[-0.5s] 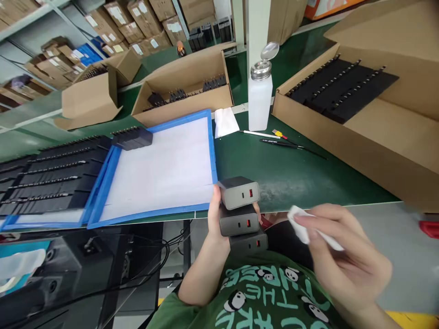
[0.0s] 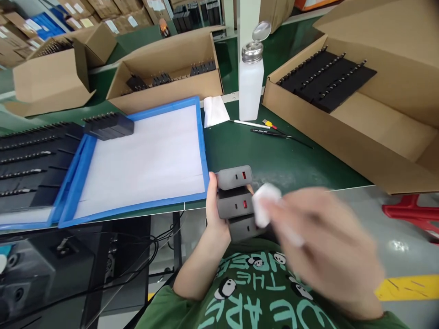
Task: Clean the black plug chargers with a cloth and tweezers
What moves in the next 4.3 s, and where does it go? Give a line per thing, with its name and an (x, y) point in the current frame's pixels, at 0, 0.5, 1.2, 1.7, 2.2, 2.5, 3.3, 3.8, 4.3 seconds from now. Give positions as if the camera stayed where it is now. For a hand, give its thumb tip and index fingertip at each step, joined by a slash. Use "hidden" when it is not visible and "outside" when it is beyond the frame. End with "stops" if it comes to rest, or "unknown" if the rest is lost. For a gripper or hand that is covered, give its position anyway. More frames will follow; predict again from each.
small white wiping cloth: (266, 205) (264, 208) (262, 203) (279, 163) stops
bunch of three black chargers: (233, 209) (236, 211) (225, 196) (253, 180) (255, 176) (255, 175) (246, 179) (235, 180) (243, 179)
right hand: (272, 204)/(253, 201) (281, 215)/(263, 210) (270, 208)/(253, 204) (290, 180)/(291, 152) (280, 185)/(274, 155) (273, 192)/(270, 161) (256, 196)/(254, 163) (256, 196)/(253, 166) (250, 195)/(242, 156)

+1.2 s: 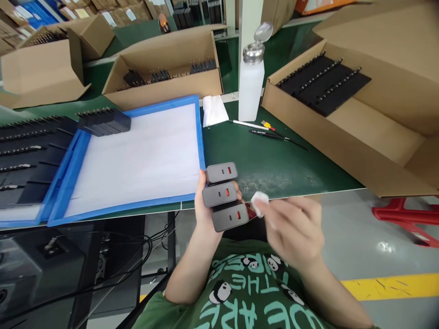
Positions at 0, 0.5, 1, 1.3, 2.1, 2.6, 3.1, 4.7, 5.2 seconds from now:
small white wiping cloth: (260, 203) (277, 163) stops
bunch of three black chargers: (223, 196) (248, 181) (252, 178) (252, 179) (242, 182) (232, 183) (236, 180) (338, 96) hidden
left hand: (202, 166)/(232, 182) (269, 191)/(257, 167) (248, 192)/(243, 169) (243, 188)/(236, 163) (243, 192)/(243, 168) (217, 209)/(209, 161) (243, 192)/(246, 168) (357, 83)/(345, 72) (109, 108)/(97, 102)
right hand: (268, 208)/(252, 204) (288, 181)/(289, 154) (278, 186)/(273, 156) (271, 192)/(269, 161) (253, 196)/(253, 163) (254, 196)/(251, 166) (247, 194)/(241, 156) unknown

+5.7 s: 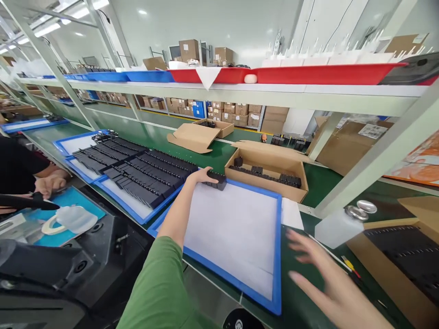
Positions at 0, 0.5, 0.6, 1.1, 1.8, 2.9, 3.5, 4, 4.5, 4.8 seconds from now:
small white wiping cloth: outside outside outside outside outside (357, 206) (357, 210) outside outside outside
bunch of four black chargers: (213, 180) (216, 181) (229, 188) outside outside outside outside outside outside outside
left hand: (213, 177)/(211, 174) (219, 182)/(218, 176) (228, 196)/(228, 184) outside/(312, 299) outside outside outside outside outside outside

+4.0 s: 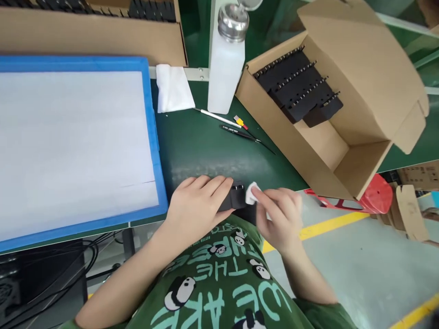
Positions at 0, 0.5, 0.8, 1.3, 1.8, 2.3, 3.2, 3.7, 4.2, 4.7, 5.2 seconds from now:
small white wiping cloth: (252, 193) (239, 200) (240, 200) (244, 198) (246, 201) (267, 175) hidden hidden (252, 197) (244, 205) (197, 200)
bunch of four black chargers: (223, 196) (221, 197) (222, 195) (226, 198) (223, 197) (214, 200) (214, 200) (214, 200) (214, 200) (214, 200) (213, 196)
blue tray full of chargers: hidden hidden hidden hidden hidden hidden hidden outside (21, 161) (21, 152) (52, 142)
single black charger: hidden hidden hidden hidden hidden hidden hidden (3, 247) (113, 213) (138, 202) (132, 184)
left hand: (229, 201)/(230, 183) (225, 202)/(229, 183) (226, 202)/(229, 183) (228, 200)/(229, 182) (226, 199)/(229, 181) (226, 234)/(235, 223) (111, 192)/(54, 164) (27, 254)/outside (128, 217)/(101, 226) (161, 205)/(136, 231) (188, 223)/(183, 196)
right hand: (263, 200)/(252, 193) (251, 208)/(238, 197) (249, 209)/(235, 204) (264, 204)/(249, 197) (257, 204)/(241, 197) (273, 178)/(264, 171) unknown

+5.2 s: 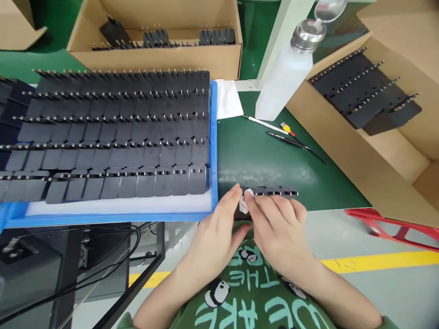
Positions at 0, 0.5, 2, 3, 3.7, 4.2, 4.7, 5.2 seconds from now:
small white wiping cloth: (246, 201) (249, 212) (266, 182) (303, 206) (296, 197) (291, 191) (297, 203) (294, 201)
bunch of four black chargers: (266, 198) (264, 200) (266, 206) (262, 200) (275, 193) (275, 192) (271, 198) (269, 199)
left hand: (242, 221)/(243, 194) (230, 215)/(239, 178) (264, 216)/(274, 212) (284, 232)/(296, 227) (279, 199)/(298, 166) (284, 193)/(300, 166) (283, 203)/(299, 167) (256, 217)/(260, 169)
right hand: (261, 214)/(247, 198) (256, 222)/(242, 206) (264, 179)/(260, 196) (320, 210)/(303, 204) (299, 207)/(287, 191) (297, 204)/(285, 201) (308, 211)/(300, 206) (303, 208)/(295, 202)

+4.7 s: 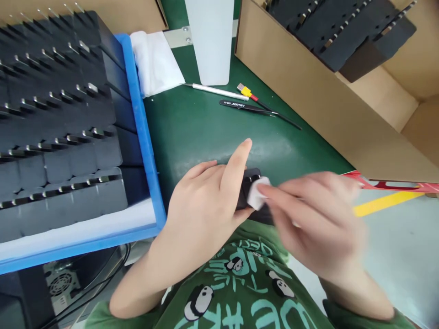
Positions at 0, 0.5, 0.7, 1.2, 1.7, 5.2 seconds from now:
small white wiping cloth: (258, 193) (256, 190) (246, 197) (229, 204) (218, 174) (338, 156)
bunch of four black chargers: (232, 189) (221, 196) (220, 198) (215, 199) (220, 200) hidden
left hand: (246, 193)/(253, 143) (210, 221)/(187, 160) (219, 217)/(205, 165) (192, 220)/(158, 172) (221, 210)/(183, 154) unknown
right hand: (274, 199)/(261, 197) (269, 196)/(257, 192) (247, 209)/(232, 199) (233, 216)/(218, 209) (213, 181)/(212, 187) (360, 160)/(329, 155)

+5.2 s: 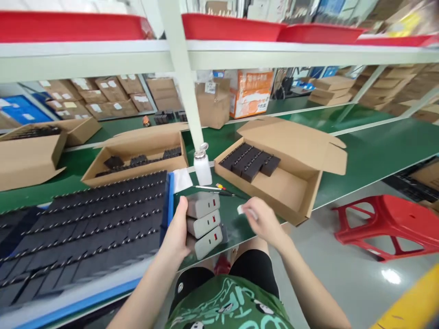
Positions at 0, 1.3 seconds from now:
bunch of four black chargers: (204, 224) (267, 191)
left hand: (190, 190)/(207, 202) (245, 146)/(263, 154)
right hand: (244, 209)/(238, 209) (304, 185)/(281, 177)

